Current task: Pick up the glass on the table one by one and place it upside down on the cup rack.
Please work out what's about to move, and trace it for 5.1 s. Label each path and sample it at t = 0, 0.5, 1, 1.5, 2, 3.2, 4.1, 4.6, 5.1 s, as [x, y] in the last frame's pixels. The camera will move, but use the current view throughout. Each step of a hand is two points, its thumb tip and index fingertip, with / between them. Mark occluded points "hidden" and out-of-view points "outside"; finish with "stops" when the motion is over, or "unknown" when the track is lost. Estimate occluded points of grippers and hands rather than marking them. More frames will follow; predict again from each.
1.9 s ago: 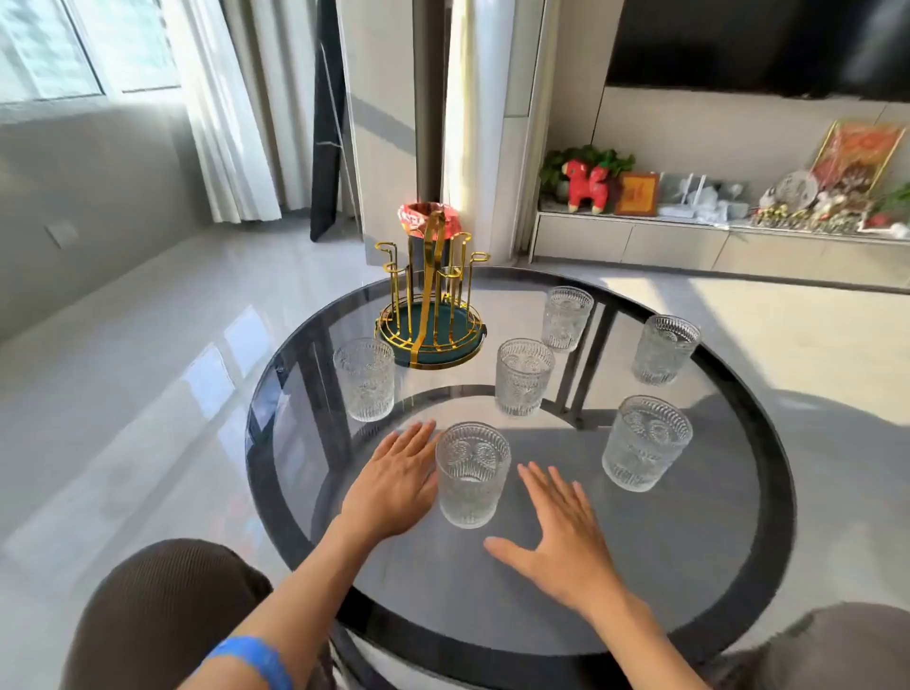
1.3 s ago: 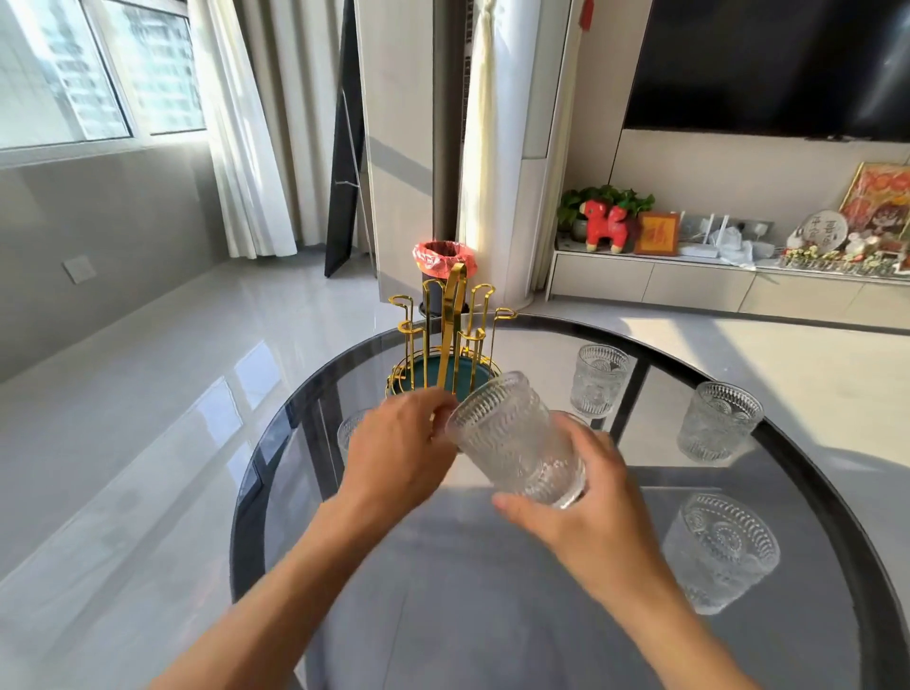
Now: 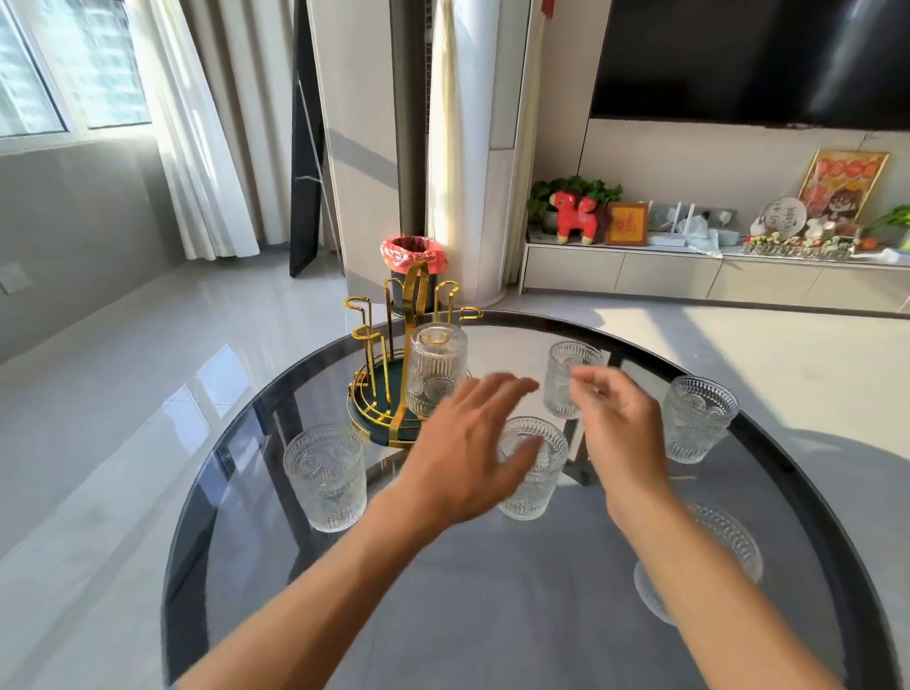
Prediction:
clear ribbed glass: [530, 468] [536, 451] [534, 331] [484, 304] [479, 339] stops
clear ribbed glass: [327, 478] [327, 478] [327, 478] [327, 478] [327, 478] [356, 413] [362, 360] stops
left hand: [543, 448]/[530, 381] [556, 486]/[527, 405] [460, 298]/[461, 284] [419, 269]/[430, 271] [423, 289]/[433, 269] [383, 459]/[340, 337] [388, 389]/[361, 322] [382, 392]/[351, 324] [555, 525]/[539, 427]
right hand: [573, 391]/[568, 383] [562, 439]/[554, 450] [536, 291]/[552, 293] [464, 307]/[475, 269] [466, 344]/[467, 304] [358, 401]/[387, 351] [424, 300]/[395, 270] [410, 309]/[392, 270] [607, 597]/[605, 534]

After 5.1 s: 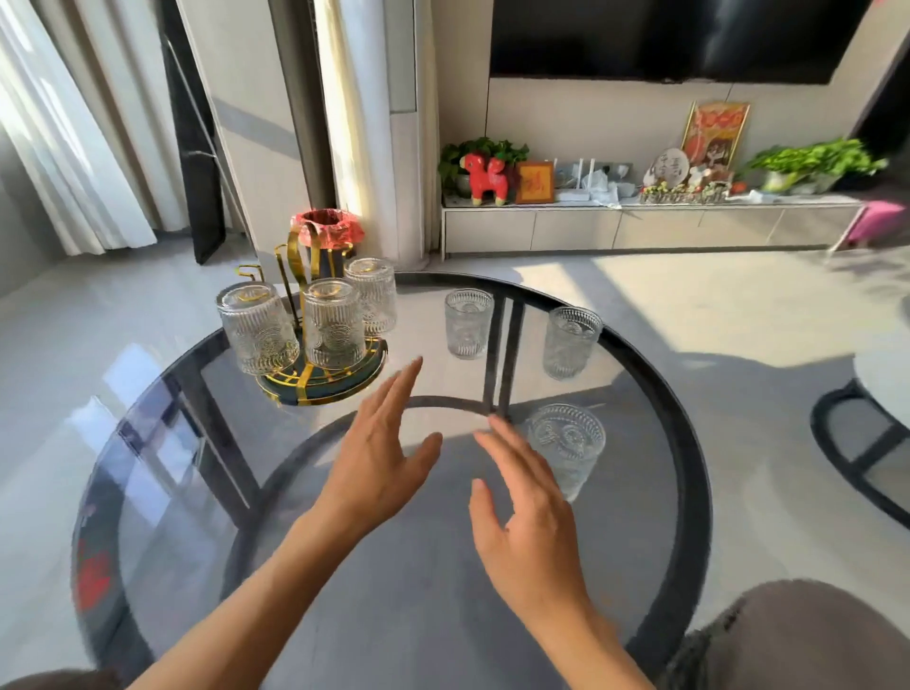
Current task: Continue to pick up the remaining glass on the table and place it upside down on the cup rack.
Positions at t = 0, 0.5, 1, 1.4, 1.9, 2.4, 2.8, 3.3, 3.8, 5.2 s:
clear ribbed glass: [563, 450] [561, 453] [425, 343] [398, 214] [353, 221] [344, 264] [350, 251] stops
clear ribbed glass: [570, 341] [570, 341] [570, 341] [570, 341] [570, 341] [570, 341] [570, 341] [570, 341] [572, 341] [217, 236]
left hand: [440, 437]/[419, 355] [602, 472]/[580, 373] [442, 370]/[410, 269] [284, 228]/[295, 218] [289, 232]/[313, 233] [284, 236]/[315, 225] [327, 259]/[315, 210] [462, 416]/[444, 374] [464, 418]/[445, 382] [226, 217]/[189, 200]
right hand: [479, 481]/[477, 434] [577, 537]/[559, 517] [444, 319]/[433, 346] [383, 180]/[419, 172] [330, 217]/[350, 189] [339, 268]/[341, 244] [367, 239]/[362, 237] [527, 401]/[525, 389] [547, 361]/[592, 333] [294, 231]/[298, 221]

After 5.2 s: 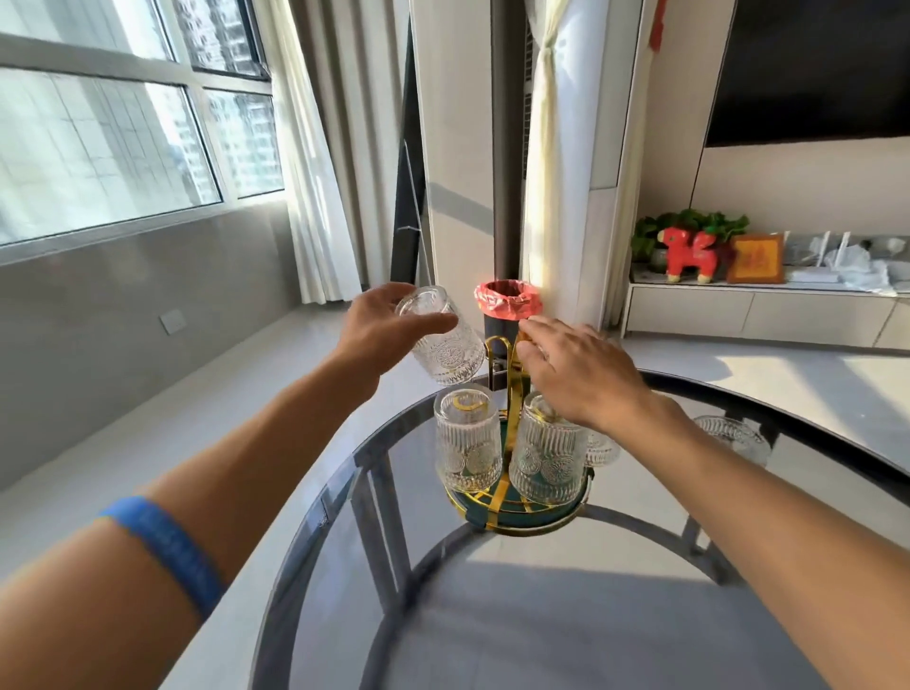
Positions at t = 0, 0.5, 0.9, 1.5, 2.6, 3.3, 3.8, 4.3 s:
clear ribbed glass: [441, 336] [450, 372] stops
clear ribbed glass: [729, 444] [729, 444] [729, 444] [729, 444] [741, 475] [482, 359] [468, 290] [503, 354]
left hand: [456, 320]/[420, 295] [479, 373]/[456, 370] [490, 318]/[460, 310] [707, 581]/[664, 507] [684, 494]/[669, 466] [455, 348]/[417, 315] [485, 296]/[454, 242] [498, 346]/[507, 321]
right hand: [522, 338]/[521, 321] [528, 347]/[526, 340] [563, 334]/[546, 326] [800, 630]/[780, 607] [732, 500]/[762, 440] [567, 371]/[566, 333] [525, 369]/[508, 326] [530, 371]/[510, 322]

